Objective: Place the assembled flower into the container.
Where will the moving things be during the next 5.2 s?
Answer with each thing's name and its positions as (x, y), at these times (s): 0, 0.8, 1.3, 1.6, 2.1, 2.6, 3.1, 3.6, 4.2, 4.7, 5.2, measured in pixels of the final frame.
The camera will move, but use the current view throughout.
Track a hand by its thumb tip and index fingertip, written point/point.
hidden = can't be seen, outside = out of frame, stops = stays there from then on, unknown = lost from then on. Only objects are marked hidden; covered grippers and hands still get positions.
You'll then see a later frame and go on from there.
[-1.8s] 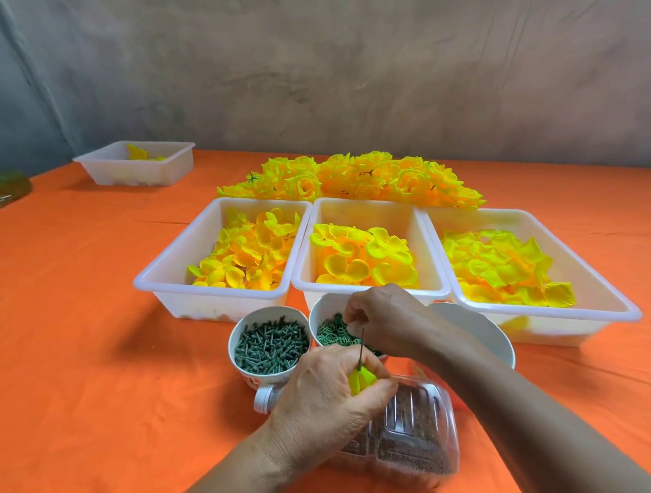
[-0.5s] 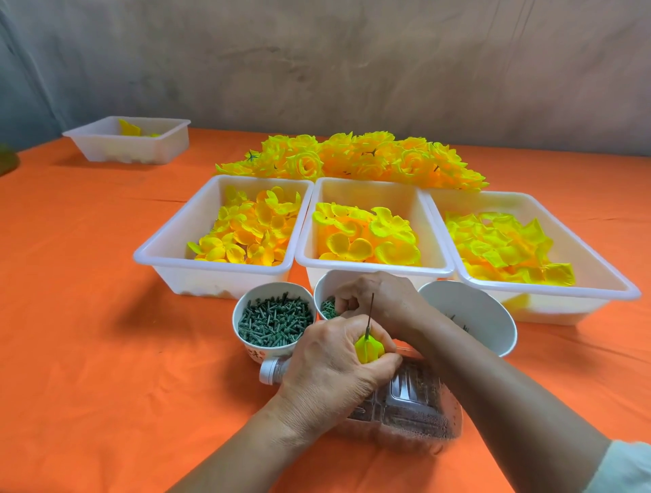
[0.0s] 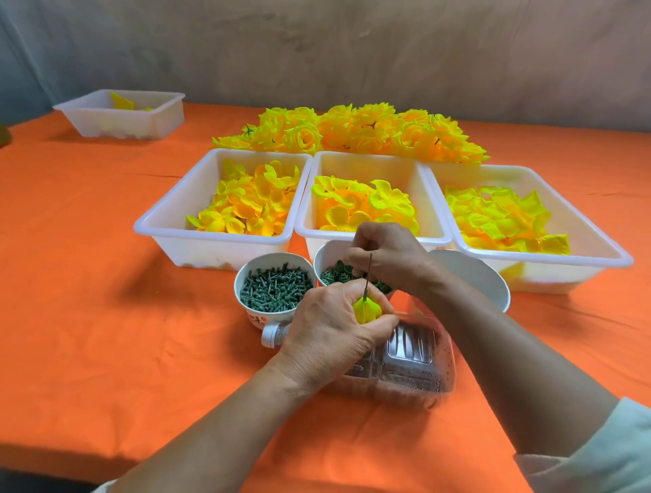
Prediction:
small green plastic ring: hidden (381, 225) (370, 256) (373, 255) (369, 257) (363, 265) (365, 295) (365, 295) (366, 300) (367, 305) hidden
yellow flower bud: (366, 310) (366, 311) (367, 310) (366, 311) (366, 311) (366, 311) (361, 312) (361, 312) (359, 315) (365, 315) (366, 323)
left hand: (398, 316)/(388, 307) (398, 316)/(387, 311) (391, 309)/(377, 321) (390, 308)/(373, 317) (392, 308)/(374, 315) (397, 314)/(390, 321) (394, 316)/(373, 286) (396, 314)/(373, 278) (393, 317)/(369, 290) (400, 335)/(383, 282) (380, 304)/(376, 297)
right hand: (351, 258)/(357, 259) (388, 224)/(370, 212) (380, 257)/(356, 240) (384, 257)/(359, 242) (379, 262)/(362, 243) (367, 274)/(357, 263) (365, 302)/(357, 290) (367, 304)/(350, 277) (357, 310)/(349, 296) (369, 322)/(355, 286) (387, 298)/(376, 290)

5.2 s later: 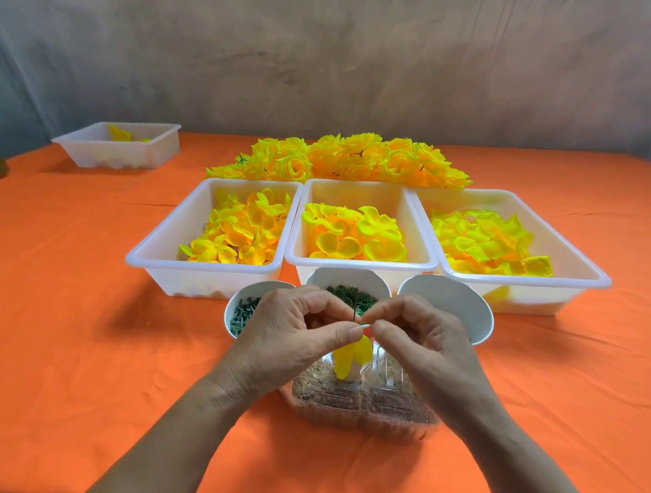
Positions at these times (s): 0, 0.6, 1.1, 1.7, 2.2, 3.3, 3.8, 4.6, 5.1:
yellow flower bud: (352, 354) (349, 358) (350, 360) (351, 358) (359, 349) (355, 327) (353, 312) stops
clear plastic bottle with sand: (361, 390) (361, 390) (361, 390) (361, 390) (366, 388) (356, 356) (354, 341) (356, 336) (356, 336)
left hand: (366, 334)/(361, 326) (360, 338)/(355, 328) (360, 338)/(354, 326) (362, 336)/(355, 329) (359, 332)/(354, 332) (355, 307)/(349, 307) (353, 291)/(348, 292) (352, 291)/(346, 292) (357, 295)/(348, 298)
right hand: (372, 328)/(361, 320) (361, 334)/(356, 335) (358, 334)/(358, 338) (362, 332)/(360, 335) (346, 431)/(369, 329) (344, 392)/(361, 322) (344, 374)/(359, 311) (417, 235)/(416, 236) (401, 237)/(408, 260)

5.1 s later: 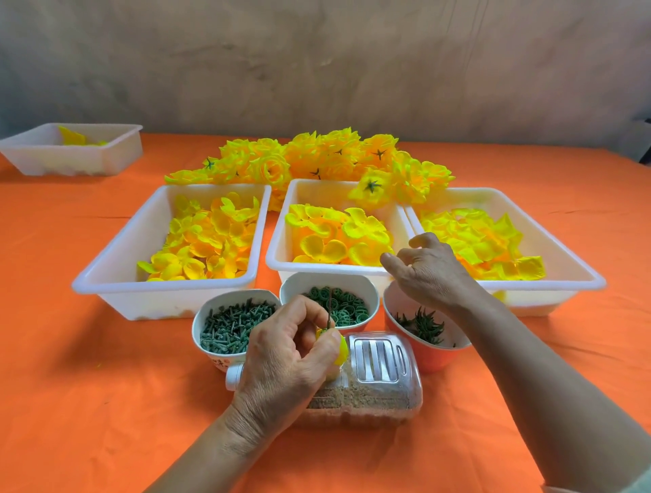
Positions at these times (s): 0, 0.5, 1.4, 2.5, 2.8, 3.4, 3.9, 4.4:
yellow four-lobed petal piece: hidden hidden hidden (323, 240) (330, 241) (331, 239) (328, 239) (322, 207)
left hand: (340, 332)/(330, 334) (337, 329)/(330, 334) (290, 317)/(307, 311) (310, 231)/(306, 229) (326, 231)/(317, 233) (323, 247)/(318, 240) (324, 234)/(319, 241) (322, 197)/(319, 195)
right hand: (387, 252)/(394, 274) (383, 234)/(385, 236) (371, 206)/(374, 212) (348, 224)/(341, 234) (337, 223)/(330, 229) (334, 235)/(340, 232) (333, 228)/(332, 227) (330, 202)/(324, 183)

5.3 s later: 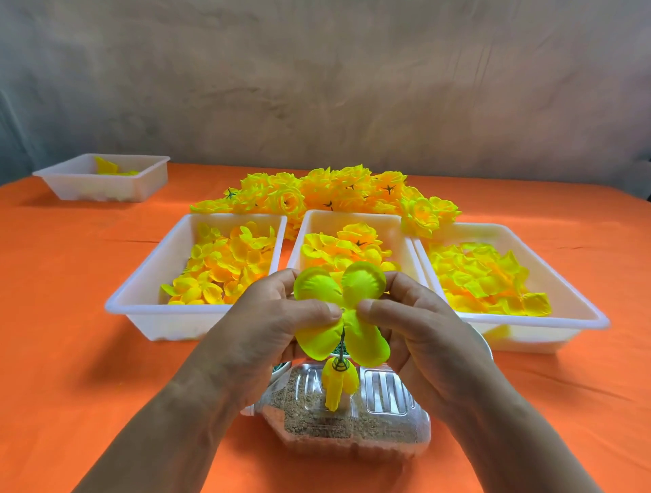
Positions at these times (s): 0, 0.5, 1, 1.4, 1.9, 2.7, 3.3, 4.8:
yellow four-lobed petal piece: (342, 311) (340, 321) (340, 323) (341, 322) (340, 322) (340, 323) (340, 327) (333, 372)
left hand: (342, 315)/(343, 288) (338, 324)/(339, 297) (339, 324)/(341, 296) (339, 327)/(340, 295) (338, 331)/(334, 296) (342, 324)/(345, 301) (338, 332)/(343, 303) (321, 341)/(306, 311)
right hand: (356, 312)/(341, 284) (345, 322)/(338, 294) (353, 320)/(340, 294) (355, 321)/(340, 290) (353, 319)/(343, 290) (343, 317)/(336, 293) (347, 322)/(335, 298) (353, 349)/(367, 332)

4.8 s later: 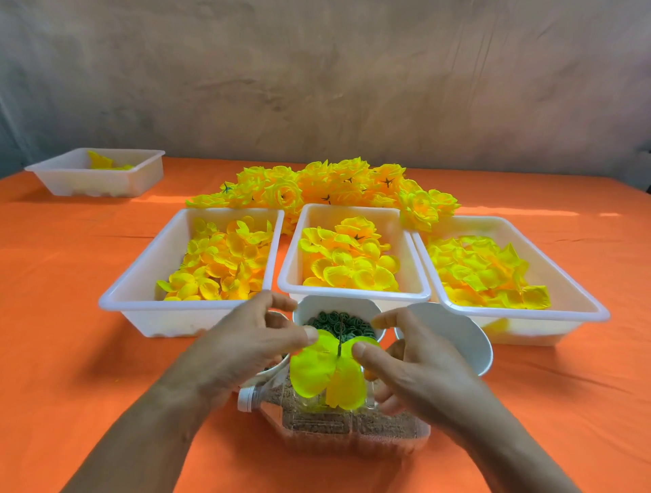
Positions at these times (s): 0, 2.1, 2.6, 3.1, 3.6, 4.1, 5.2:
yellow four-lobed petal piece: (332, 368) hidden hidden hidden (342, 368) (343, 375) (342, 375)
yellow four-lobed petal piece: hidden hidden hidden (332, 236) (348, 193) (356, 248) (335, 305)
assembled yellow rose: (357, 230) hidden hidden (387, 189) stops

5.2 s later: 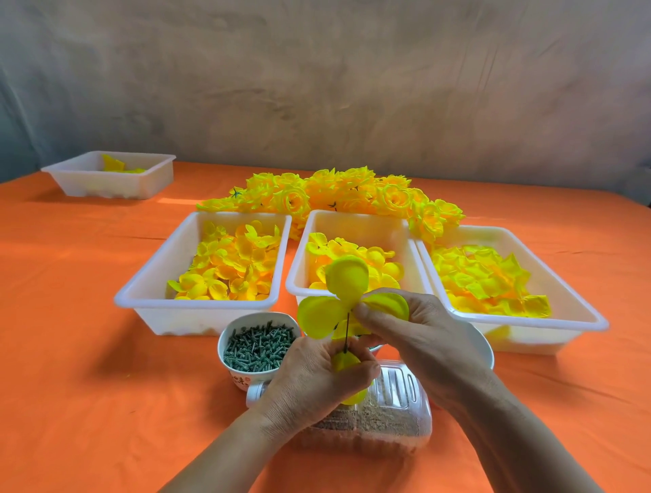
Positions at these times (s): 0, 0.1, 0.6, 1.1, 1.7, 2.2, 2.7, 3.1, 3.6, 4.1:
yellow four-lobed petal piece: (348, 374) (348, 374) (348, 373) (348, 374) (349, 379) (353, 394) (346, 396) stops
yellow four-lobed petal piece: (349, 302) (349, 302) (345, 312) (343, 317) (332, 336) (348, 343) (348, 343) (342, 359) stops
left hand: (377, 365)/(375, 365) (377, 364)/(373, 366) (375, 365)/(367, 379) (376, 362)/(366, 376) (368, 368)/(360, 360) (387, 381)/(381, 335) (295, 385)/(306, 298) (304, 395)/(311, 325) (310, 393)/(316, 338) (305, 386)/(321, 334)
right hand: (354, 306)/(346, 319) (352, 308)/(346, 318) (352, 310)/(345, 319) (352, 319)/(338, 308) (374, 318)/(339, 306) (412, 348)/(375, 292) (406, 327)/(382, 312) (377, 337)/(369, 343) (373, 375)/(366, 345) (385, 344)/(359, 343)

